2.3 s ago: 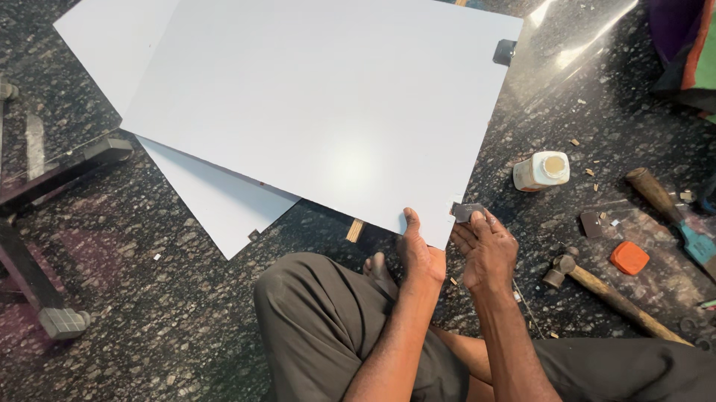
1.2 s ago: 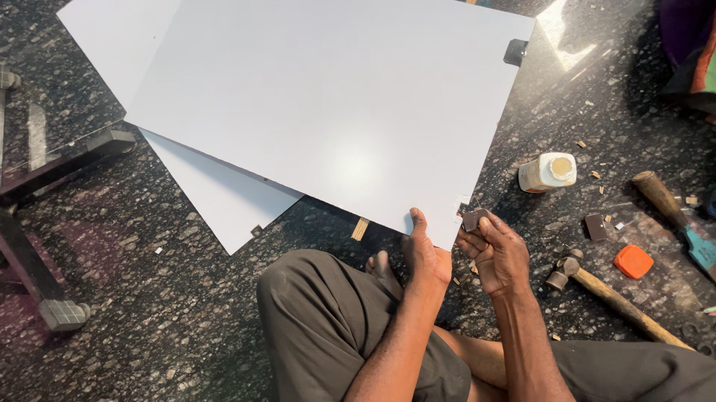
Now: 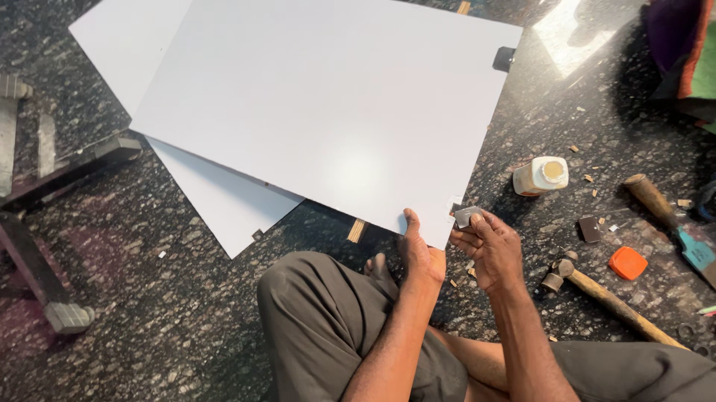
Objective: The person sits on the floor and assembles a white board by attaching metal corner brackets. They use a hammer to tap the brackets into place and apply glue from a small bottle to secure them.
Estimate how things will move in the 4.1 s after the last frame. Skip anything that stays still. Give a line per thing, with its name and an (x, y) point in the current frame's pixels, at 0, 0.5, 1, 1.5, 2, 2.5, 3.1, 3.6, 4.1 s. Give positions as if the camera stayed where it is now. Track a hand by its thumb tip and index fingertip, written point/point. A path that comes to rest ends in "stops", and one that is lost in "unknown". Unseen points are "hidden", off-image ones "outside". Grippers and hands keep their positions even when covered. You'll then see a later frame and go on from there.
small dark metal corner bracket: (468, 216) (471, 222) (471, 224) (471, 220) (468, 221) (445, 234) (451, 243) (446, 240) (446, 231)
left hand: (406, 210)/(418, 204) (406, 211)/(418, 204) (407, 211)/(422, 203) (408, 210)/(422, 201) (405, 211)/(420, 201) (385, 224)/(402, 215) (404, 235)/(404, 230) (411, 235)/(409, 230) (410, 234)/(404, 228)
right hand: (477, 216)/(467, 210) (476, 224)/(475, 213) (474, 223)/(473, 216) (477, 218)/(477, 209) (479, 222)/(469, 219) (458, 231)/(445, 231) (457, 244)/(448, 240) (449, 243)/(440, 241) (447, 232)/(443, 229)

